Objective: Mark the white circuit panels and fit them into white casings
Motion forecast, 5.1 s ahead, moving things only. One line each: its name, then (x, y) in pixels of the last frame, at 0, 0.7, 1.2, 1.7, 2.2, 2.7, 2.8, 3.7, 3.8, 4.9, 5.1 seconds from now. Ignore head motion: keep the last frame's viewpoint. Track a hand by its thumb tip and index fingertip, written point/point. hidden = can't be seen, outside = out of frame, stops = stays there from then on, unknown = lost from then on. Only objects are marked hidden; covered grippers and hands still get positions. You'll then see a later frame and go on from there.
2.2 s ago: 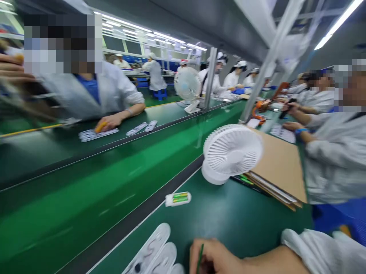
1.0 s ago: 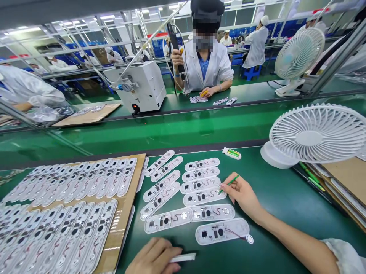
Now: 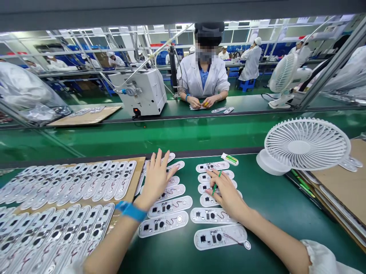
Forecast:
green marker pen: (216, 185) (250, 198) (249, 222) (246, 233) (244, 228) (244, 226) (243, 225) (239, 222) (241, 223) (248, 219) (248, 211)
white oval circuit panel: (221, 237) (221, 237) (225, 231) (222, 231) (219, 228) (217, 230) (217, 230) (214, 230) (214, 229) (217, 228) (217, 228)
white oval circuit panel: (164, 224) (165, 215) (162, 214) stops
left hand: (176, 169)/(170, 156) (176, 223)/(183, 202) (227, 240)/(232, 231) (224, 236)/(231, 231) (222, 238)/(232, 231) (216, 234)/(231, 231) (212, 234)/(231, 230) (206, 237)/(231, 231) (208, 237)/(231, 232) (233, 222)/(234, 225) (231, 221)/(233, 225)
right hand: (209, 191)/(211, 192) (243, 192)/(237, 195) (249, 223)/(240, 227) (238, 234)/(239, 236) (236, 229)/(236, 231) (236, 229)/(237, 230) (237, 229)/(238, 232) (236, 227)/(237, 229) (236, 225)/(237, 227) (238, 219)/(236, 221) (246, 211)/(239, 212)

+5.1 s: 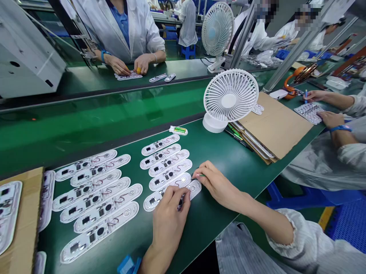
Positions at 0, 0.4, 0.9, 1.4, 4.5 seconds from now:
green marker pen: (198, 175) (208, 171) (203, 176) (201, 179) hidden
right hand: (197, 176)/(192, 180) (199, 171)/(199, 183) (193, 180)/(197, 181) (192, 183)/(195, 185) (176, 133)/(172, 127)

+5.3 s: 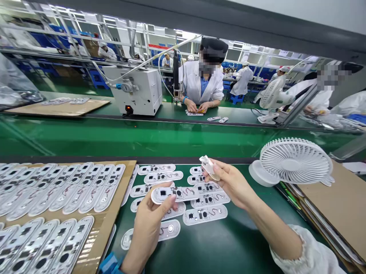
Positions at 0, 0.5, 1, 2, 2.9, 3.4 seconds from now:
white battery holder with green batteries: (209, 168) (188, 195) (182, 201) hidden hidden hidden
white oval circuit panel: (174, 195) (173, 199) (172, 200) (181, 202) (177, 219) (98, 257)
left hand: (176, 192)/(170, 185) (174, 202)/(168, 192) (171, 197)/(169, 191) (184, 201)/(174, 178) (175, 206)/(181, 192) (87, 269)/(102, 233)
right hand: (211, 166)/(202, 163) (189, 201)/(182, 189) (187, 211)/(180, 189) (179, 217)/(172, 213) (182, 222)/(169, 235) unknown

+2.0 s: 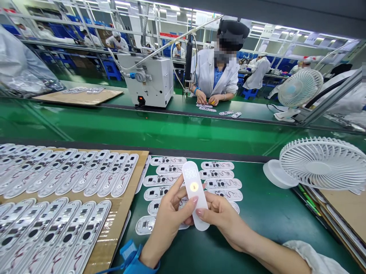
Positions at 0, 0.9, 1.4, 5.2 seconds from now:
white oval circuit panel: (196, 196) (192, 212) (116, 238) hidden
left hand: (200, 195)/(187, 171) (191, 200)/(195, 185) (107, 247)/(119, 217) unknown
right hand: (196, 211)/(187, 205) (198, 216)/(183, 227) unknown

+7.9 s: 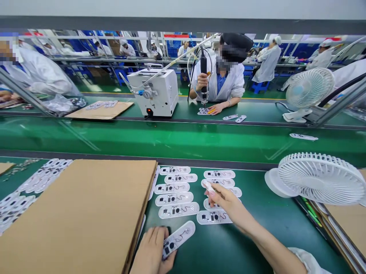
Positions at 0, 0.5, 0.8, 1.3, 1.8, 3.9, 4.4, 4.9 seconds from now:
white battery holder with green batteries: (209, 187) (198, 184) (208, 184) (197, 198) hidden (164, 206) (193, 180) (204, 168)
white oval circuit panel: (176, 239) (167, 204) (168, 204) (173, 210) (179, 204) (65, 176) (59, 179) (60, 180)
left hand: (173, 246)/(168, 239) (173, 221)/(161, 195) (172, 209)/(155, 187) (179, 218)/(167, 194) (181, 204)/(162, 177) (79, 171)/(76, 168) (71, 175)/(65, 172) (149, 197)/(150, 191)
right hand: (208, 191)/(202, 185) (194, 195)/(188, 178) (197, 194)/(195, 175) (191, 211)/(184, 195) (177, 219)/(172, 226) (167, 195)/(160, 202) (192, 182)/(187, 166) (205, 166)/(201, 157)

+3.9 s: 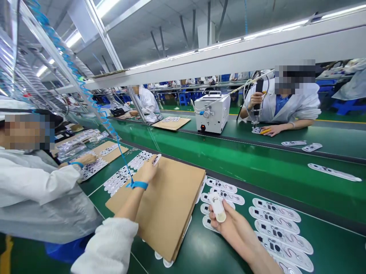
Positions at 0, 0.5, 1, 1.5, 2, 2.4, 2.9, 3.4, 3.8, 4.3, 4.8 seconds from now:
white battery holder with green batteries: (217, 207) (249, 194) (263, 186) (259, 188) (247, 208) (242, 210) hidden hidden hidden hidden (231, 209)
white oval circuit panel: (223, 228) (223, 228) (223, 228) (224, 235) (216, 208) (220, 211) (227, 201) (227, 205) (226, 207) (220, 211) (164, 164)
white oval circuit panel: (220, 213) (220, 213) (220, 213) (217, 214) hidden hidden hidden hidden hidden hidden (214, 219)
left hand: (162, 159)/(160, 157) (155, 161)/(152, 158) (201, 195)/(201, 191) (216, 234)/(215, 228) (217, 209)/(211, 201) (226, 212)/(214, 204) (231, 201)/(219, 183) (234, 204)/(217, 177) (233, 205)/(217, 178) (222, 196)/(217, 183) (166, 166)/(166, 162)
right hand: (222, 199)/(213, 202) (249, 195)/(243, 179) (265, 184)/(259, 175) (262, 180)/(248, 178) (243, 213)/(237, 199) (238, 218)/(229, 199) (232, 215)/(224, 206) (227, 210)/(218, 221) (226, 212)/(217, 224) (222, 217)/(209, 227) (229, 204)/(223, 200)

